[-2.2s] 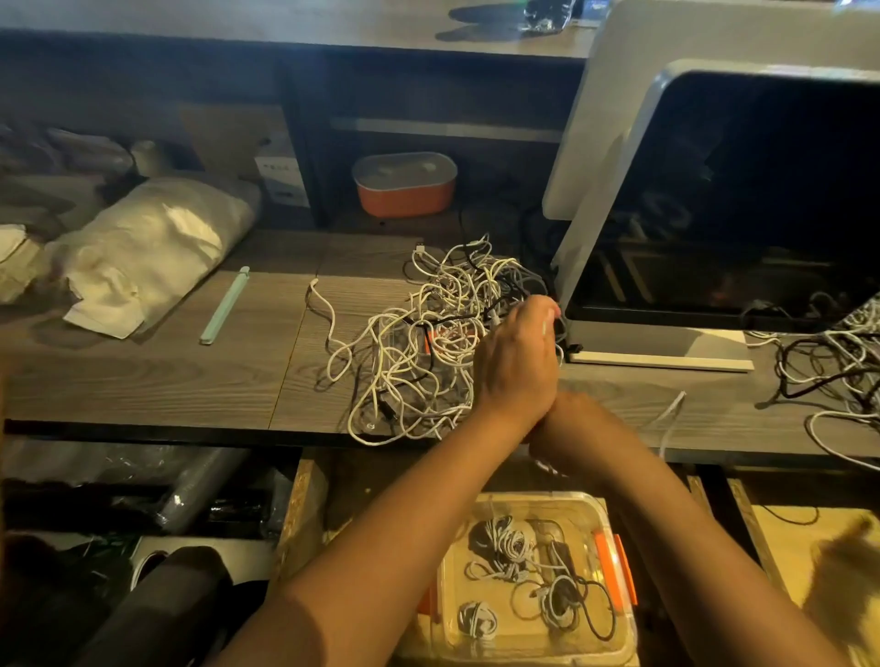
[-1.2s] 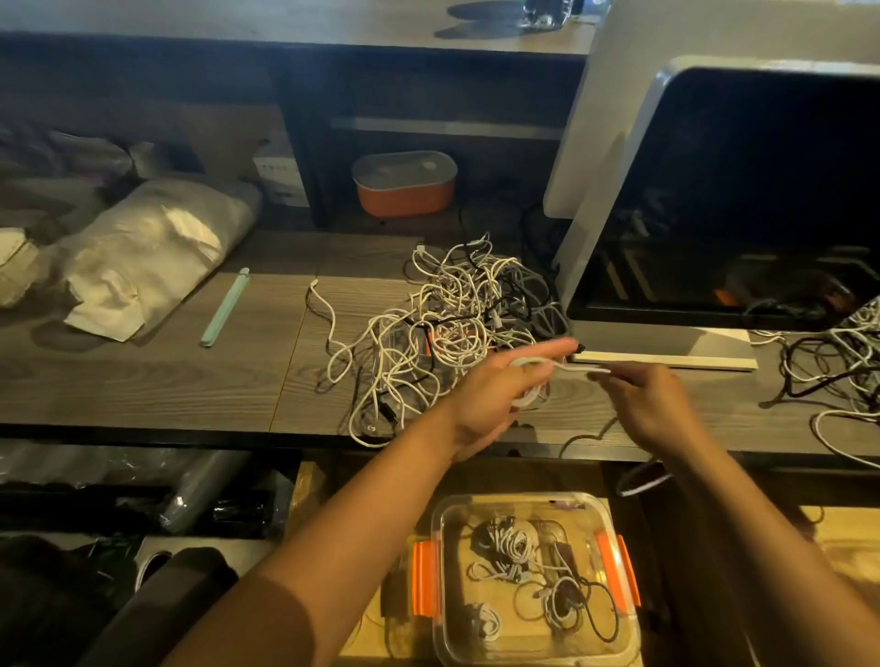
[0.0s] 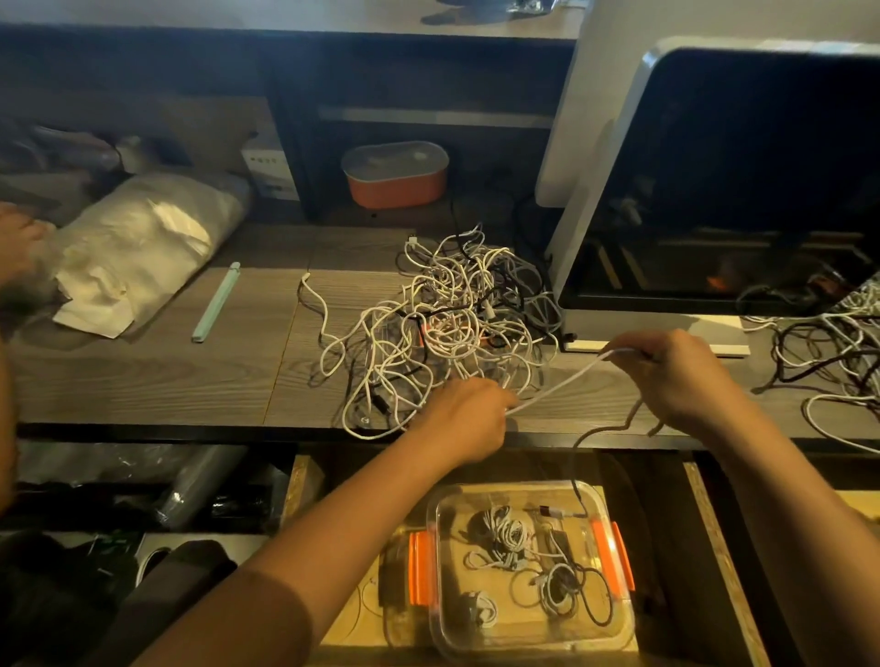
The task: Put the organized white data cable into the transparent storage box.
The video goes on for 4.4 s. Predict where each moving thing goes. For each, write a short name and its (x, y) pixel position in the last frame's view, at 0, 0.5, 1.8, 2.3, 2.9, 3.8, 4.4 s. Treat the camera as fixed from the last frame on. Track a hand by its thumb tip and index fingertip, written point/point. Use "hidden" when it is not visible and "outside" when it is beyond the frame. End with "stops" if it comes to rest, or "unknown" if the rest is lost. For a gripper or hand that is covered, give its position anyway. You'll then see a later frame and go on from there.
white USB data cable: (550, 389) (562, 345) (548, 380) (511, 373) (516, 387) (538, 405) (534, 373)
left hand: (498, 405)/(522, 398) (566, 305)/(597, 293) (557, 363)/(582, 334) (507, 303)/(520, 324) (513, 327)/(556, 365) (513, 344)/(533, 400) (493, 323)/(522, 382)
right hand: (612, 350)/(593, 348) (540, 410)/(528, 405) (569, 399)/(563, 397) (482, 417)/(481, 431) (509, 395)/(511, 382) (542, 384)/(528, 414) (516, 423)/(505, 415)

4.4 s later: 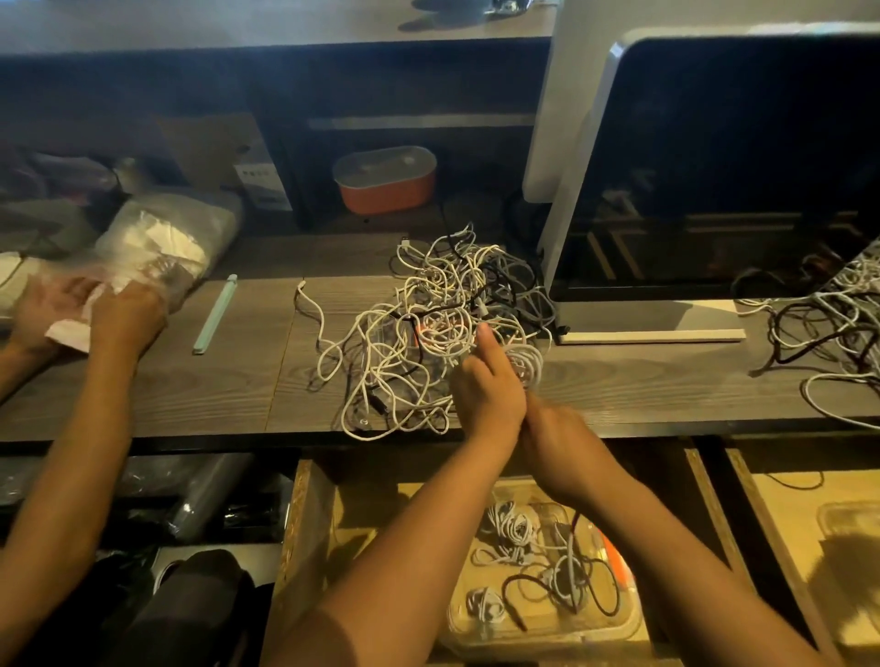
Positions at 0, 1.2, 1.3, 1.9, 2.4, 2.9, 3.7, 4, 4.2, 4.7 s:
white USB data cable: (524, 366) (569, 428) (564, 405) (444, 333) (532, 403) (490, 367) (483, 366) (509, 390) (535, 411) (515, 394)
left hand: (480, 318)/(512, 375) (550, 364)/(554, 431) (307, 335)/(307, 355) (449, 353)/(484, 380) (508, 347)/(518, 404) (444, 320)/(487, 354) (461, 342)/(494, 357) (482, 339)/(491, 385) (522, 352)/(530, 396) (495, 371)/(526, 390)
right hand: (509, 416)/(499, 409) (554, 386)/(556, 392) (555, 373)/(545, 385) (488, 424)/(487, 435) (514, 388)/(523, 390) (480, 431)/(467, 434) (493, 431)/(505, 461) (497, 434)/(494, 444) (529, 395)/(542, 388) (526, 380)/(530, 384)

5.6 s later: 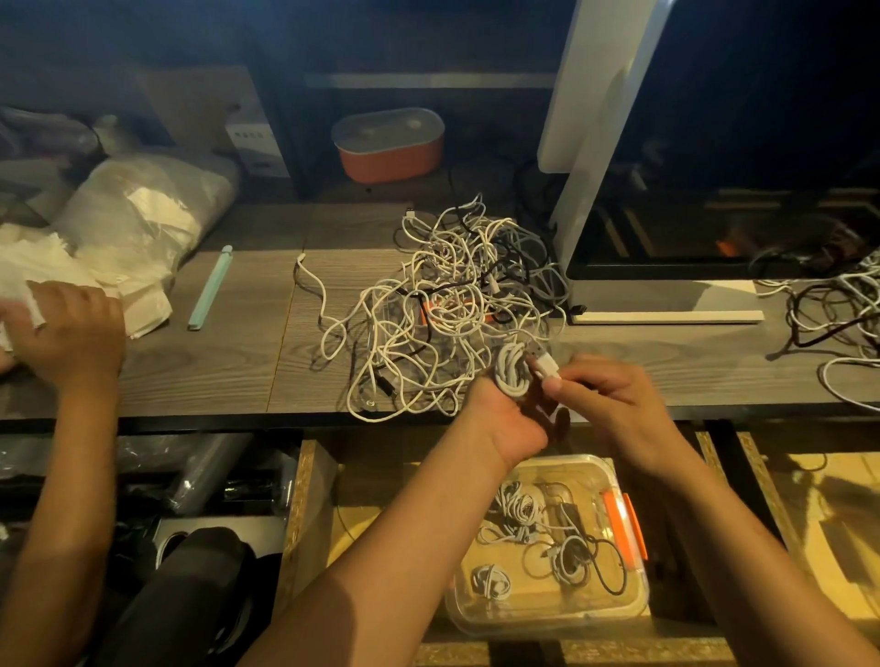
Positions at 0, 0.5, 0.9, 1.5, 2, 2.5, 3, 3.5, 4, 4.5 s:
white USB data cable: (517, 369) (534, 367) (540, 374) (535, 388) (548, 393) (538, 377) (555, 371) (562, 387) (570, 393) (551, 396)
left hand: (527, 363)/(554, 367) (516, 343)/(550, 356) (490, 323)/(518, 354) (489, 324)/(526, 369) (558, 333)/(548, 377) (521, 321)/(545, 352) (528, 308)/(560, 337) (550, 322)/(569, 340) (549, 345)/(565, 367) (532, 348)/(540, 372)
right hand: (533, 382)/(530, 394) (551, 380)/(543, 405) (555, 385)/(539, 376) (540, 395)/(537, 368) (537, 404)/(544, 367) (554, 388)/(536, 376) (572, 383)/(556, 363) (566, 402)/(553, 362) (582, 396)/(567, 359) (554, 396)/(547, 352)

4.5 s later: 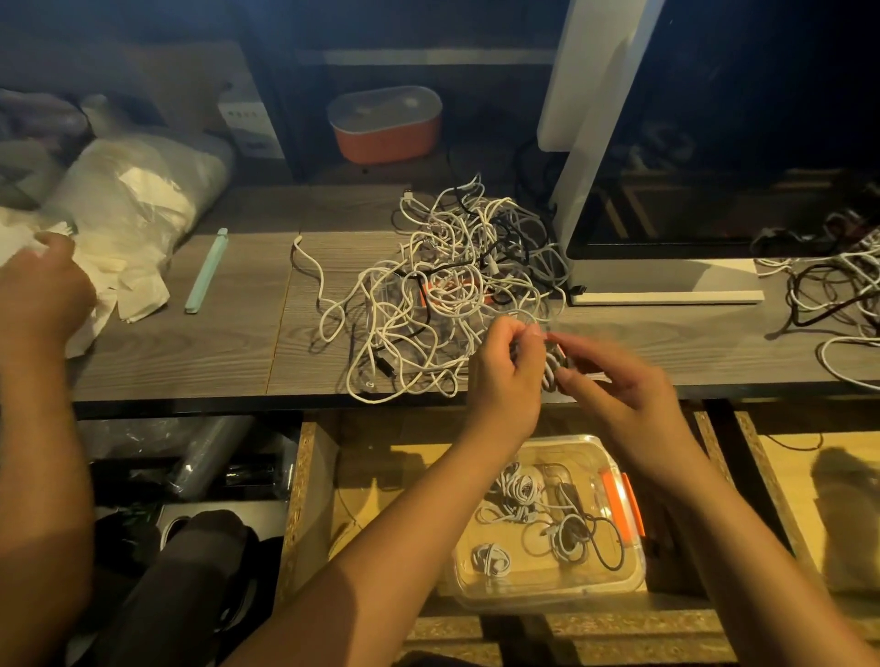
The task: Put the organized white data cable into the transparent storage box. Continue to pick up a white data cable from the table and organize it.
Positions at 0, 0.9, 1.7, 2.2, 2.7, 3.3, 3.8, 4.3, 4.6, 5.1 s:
white USB data cable: (551, 366) (513, 360) (571, 389) (524, 479) (474, 518) stops
long white data cable: hidden hidden (485, 378) (485, 378) (485, 378) (494, 380) (526, 369) (561, 359) (553, 382) (568, 376)
left hand: (531, 325)/(539, 349) (485, 336)/(502, 346) (539, 366)/(556, 373) (501, 455)/(519, 454) (507, 452)/(514, 447) (468, 405)/(489, 372) (504, 365)/(516, 336) (512, 352)/(514, 311) (502, 370)/(508, 318) (508, 371)/(506, 322)
right hand: (553, 372)/(546, 327) (534, 365)/(529, 361) (556, 415)/(571, 368) (532, 486)/(520, 468) (551, 458)/(545, 444) (496, 378)/(494, 395) (532, 355)/(553, 340) (540, 326)/(515, 323) (531, 369)/(555, 348) (566, 337)/(540, 338)

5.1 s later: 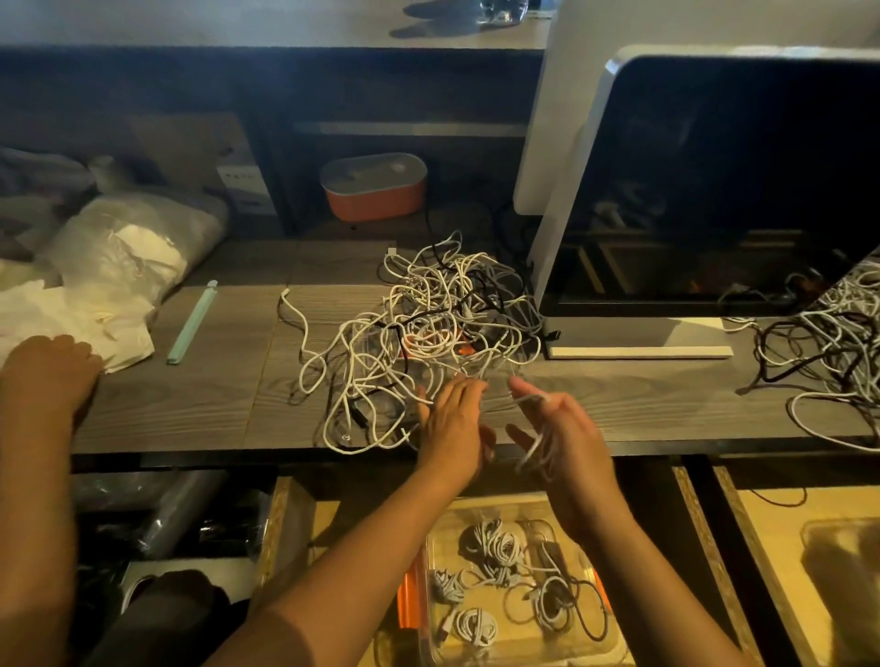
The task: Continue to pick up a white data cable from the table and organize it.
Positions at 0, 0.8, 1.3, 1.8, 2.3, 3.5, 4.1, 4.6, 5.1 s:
long white data cable: (533, 437) (529, 432) (514, 481) (512, 446) (512, 430) (505, 434) (548, 410) (552, 403) (522, 387)
left hand: (485, 425)/(483, 376) (474, 399)/(467, 368) (473, 396)/(466, 363) (481, 388)/(457, 333) (495, 375)/(485, 347) (454, 351)/(459, 327) (472, 385)/(455, 328) (516, 383)/(518, 343) (469, 340)/(474, 349)
right hand: (536, 396)/(510, 396) (533, 369)/(502, 381) (490, 455)/(482, 470) (503, 418)/(514, 397) (520, 372)/(494, 378) (477, 417)/(480, 426) (550, 362)/(544, 378) (549, 355)/(548, 371) (527, 401)/(528, 395)

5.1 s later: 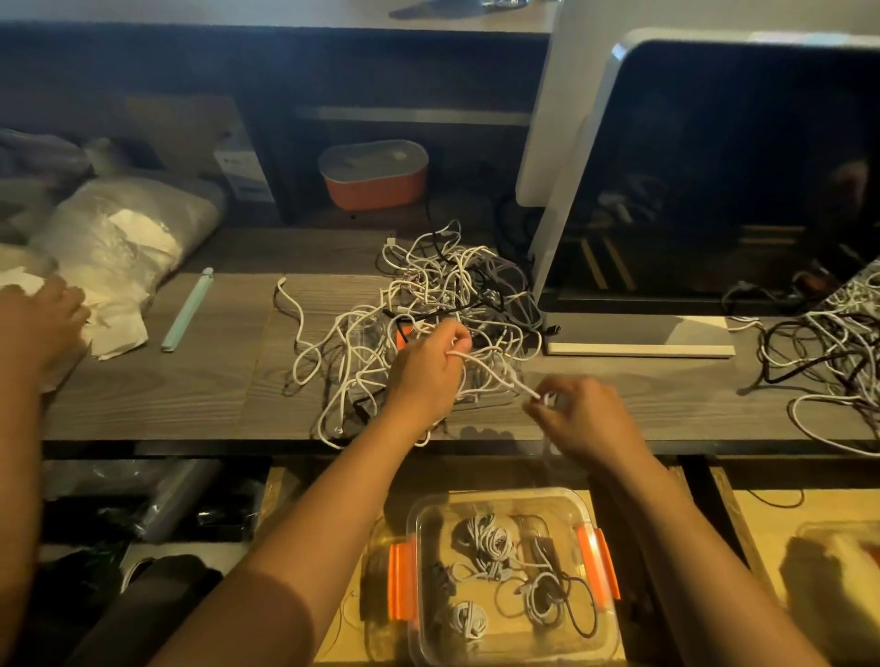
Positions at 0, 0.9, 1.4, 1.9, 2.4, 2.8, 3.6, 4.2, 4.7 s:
long white data cable: (516, 385) (528, 440) (499, 433) (512, 467) (513, 482) (560, 462) (530, 530) (576, 496) (553, 480)
left hand: (464, 335)/(469, 344) (520, 373)/(536, 369) (498, 343)/(521, 356) (464, 319)/(486, 335) (470, 362)/(499, 364) (511, 418)/(489, 433) (532, 364)/(559, 368) (523, 421)/(518, 407) (522, 379)/(548, 351)
right hand: (521, 399)/(523, 392) (515, 390)/(498, 371) (484, 393)/(475, 414) (477, 426)/(483, 449) (482, 454)/(481, 465) (560, 392)/(546, 383) (496, 466)/(481, 473) (522, 416)/(516, 424) (523, 403)/(520, 431)

